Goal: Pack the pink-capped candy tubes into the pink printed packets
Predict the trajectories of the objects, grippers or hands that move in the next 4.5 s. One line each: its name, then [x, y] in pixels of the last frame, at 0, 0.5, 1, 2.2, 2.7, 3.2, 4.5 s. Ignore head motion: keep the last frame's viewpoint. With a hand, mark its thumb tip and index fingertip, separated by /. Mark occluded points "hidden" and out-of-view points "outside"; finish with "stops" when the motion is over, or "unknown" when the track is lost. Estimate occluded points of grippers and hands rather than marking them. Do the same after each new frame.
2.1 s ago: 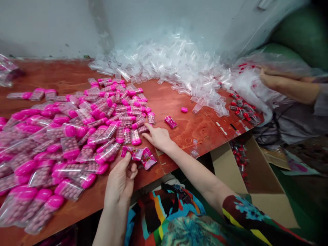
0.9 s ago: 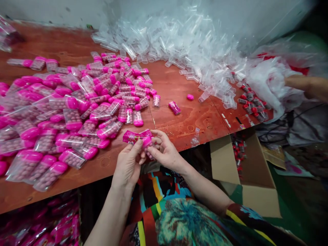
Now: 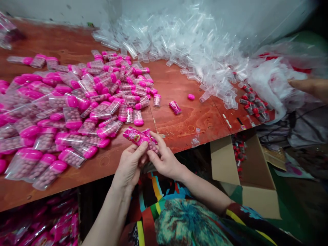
pink-capped candy tube: [149, 145] [149, 146] [150, 149] [177, 118] stops
pink printed packet: [134, 136] [137, 136] [143, 143] [177, 117] stops
pink printed packet: [147, 133] [147, 133] [147, 133] [147, 133] [146, 137] [141, 137] [129, 127]
left hand: [151, 142]/[148, 150] [149, 143]/[149, 156] [154, 151]/[153, 159] [137, 141]/[137, 139] [141, 144]/[143, 152] [147, 138]/[143, 146] [130, 125]/[124, 135]
right hand: [147, 152]/[147, 133] [146, 154]/[147, 136] [153, 153]/[146, 139] [175, 132]/[175, 119] [155, 145]/[147, 139] [147, 138]/[146, 128] [155, 99]/[156, 96]

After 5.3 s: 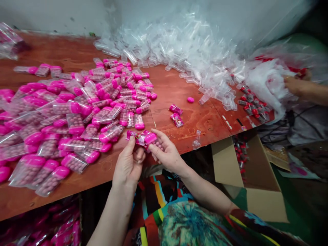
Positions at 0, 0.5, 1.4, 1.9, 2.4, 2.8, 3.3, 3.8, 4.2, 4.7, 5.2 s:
pink-capped candy tube: [154, 141] [161, 144] [158, 150] [164, 150] [164, 151] [162, 156] [160, 158] [155, 155] [156, 157] [155, 161] [156, 160]
pink printed packet: [135, 138] [139, 144] [141, 145] [143, 146] [146, 148] [147, 148] [144, 146] [143, 144] [145, 146] [144, 150] [143, 152]
left hand: [138, 131]/[136, 142] [142, 136]/[137, 146] [143, 136]/[141, 147] [144, 142]/[141, 150] [144, 140]/[144, 154] [146, 142]/[147, 158] [156, 151]/[153, 157] [153, 148]/[153, 159] [157, 152]/[157, 161] [156, 152]/[156, 159] [154, 151]/[154, 159]
right hand: [147, 147]/[148, 131] [154, 147]/[155, 133] [151, 154]/[152, 138] [157, 152]/[158, 137] [156, 153]/[158, 139] [154, 159]/[155, 142] [153, 165]/[156, 141] [155, 159]/[155, 144] [158, 157]/[154, 146] [155, 164]/[154, 149] [155, 167]/[153, 149]

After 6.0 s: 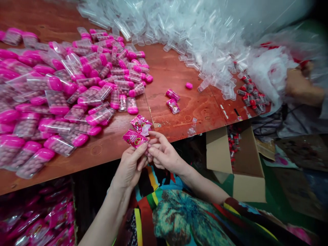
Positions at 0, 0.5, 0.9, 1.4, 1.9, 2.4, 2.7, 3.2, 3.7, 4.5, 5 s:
pink-capped candy tube: [147, 149] [145, 146] [145, 143] [145, 143] [141, 143] [143, 143] [143, 145] [139, 144] [135, 146] [142, 149] [144, 143]
pink printed packet: [135, 139] [140, 139] [142, 140] [142, 139] [138, 142] [141, 142] [141, 144] [138, 144] [135, 146] [143, 148] [144, 142]
left hand: [148, 143]/[150, 150] [149, 145]/[150, 151] [151, 145]/[148, 147] [145, 139]/[141, 136] [140, 138]/[136, 138] [143, 139]/[138, 137] [142, 141]/[138, 142] [139, 143]/[129, 140] [137, 151]/[126, 142] [147, 152]/[142, 150] [150, 146]/[137, 134]
right hand: [147, 150]/[146, 134] [148, 148]/[147, 136] [147, 148]/[147, 138] [152, 145]/[148, 139] [147, 152]/[149, 144] [141, 154]/[146, 137] [137, 159]/[144, 142] [142, 155]/[148, 142] [146, 147]/[150, 148] [152, 140]/[151, 142] [148, 154]/[148, 144]

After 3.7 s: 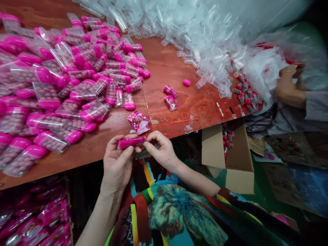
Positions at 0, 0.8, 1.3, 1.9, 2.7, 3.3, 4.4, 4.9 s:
pink-capped candy tube: [132, 142] [140, 145] [142, 140] [168, 108] [171, 106] stops
pink printed packet: [132, 142] [141, 145] [142, 138] [168, 108] [171, 106] stops
pink printed packet: [138, 122] [138, 122] [138, 122] [138, 122] [131, 117] [114, 121] [192, 116] [174, 108]
left hand: [135, 147]/[124, 138] [145, 148]/[139, 146] [148, 142]/[135, 130] [137, 136]/[135, 133] [134, 118]/[134, 125] [121, 122]/[117, 135] [184, 116]/[189, 117] unknown
right hand: [144, 144]/[147, 144] [150, 137]/[148, 138] [146, 150]/[146, 140] [165, 122]/[167, 112] [133, 117]/[139, 124] [120, 121]/[128, 127] unknown

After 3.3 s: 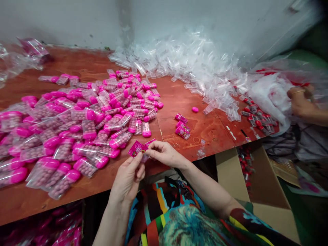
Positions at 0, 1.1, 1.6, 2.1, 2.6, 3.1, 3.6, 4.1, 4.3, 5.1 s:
pink-capped candy tube: [146, 129] hidden hidden [172, 152] [178, 154] [178, 151] [178, 149] [178, 146] [174, 147] [174, 155]
pink printed packet: [138, 150] [206, 146] [188, 138] [173, 131] [156, 151] [205, 137] [171, 134] [140, 132] [147, 147] [153, 155]
left hand: [146, 152]/[140, 162] [198, 146]/[203, 147] unknown

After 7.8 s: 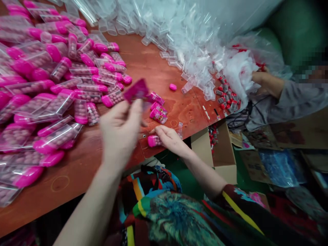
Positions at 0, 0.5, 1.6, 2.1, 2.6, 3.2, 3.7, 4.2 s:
pink-capped candy tube: hidden [148, 141] [140, 160] [139, 162] [130, 160] [128, 161] [128, 163] [128, 166]
pink printed packet: [137, 93] [111, 152] [115, 163] [113, 159] [110, 155] [106, 158] [106, 160] [110, 162]
left hand: [147, 103]/[147, 121] [120, 154]/[116, 165] [124, 159]/[127, 165] [135, 164]/[135, 172] [126, 160]/[130, 169] [125, 160]/[128, 168] [125, 162]/[128, 169] [129, 169]/[135, 172]

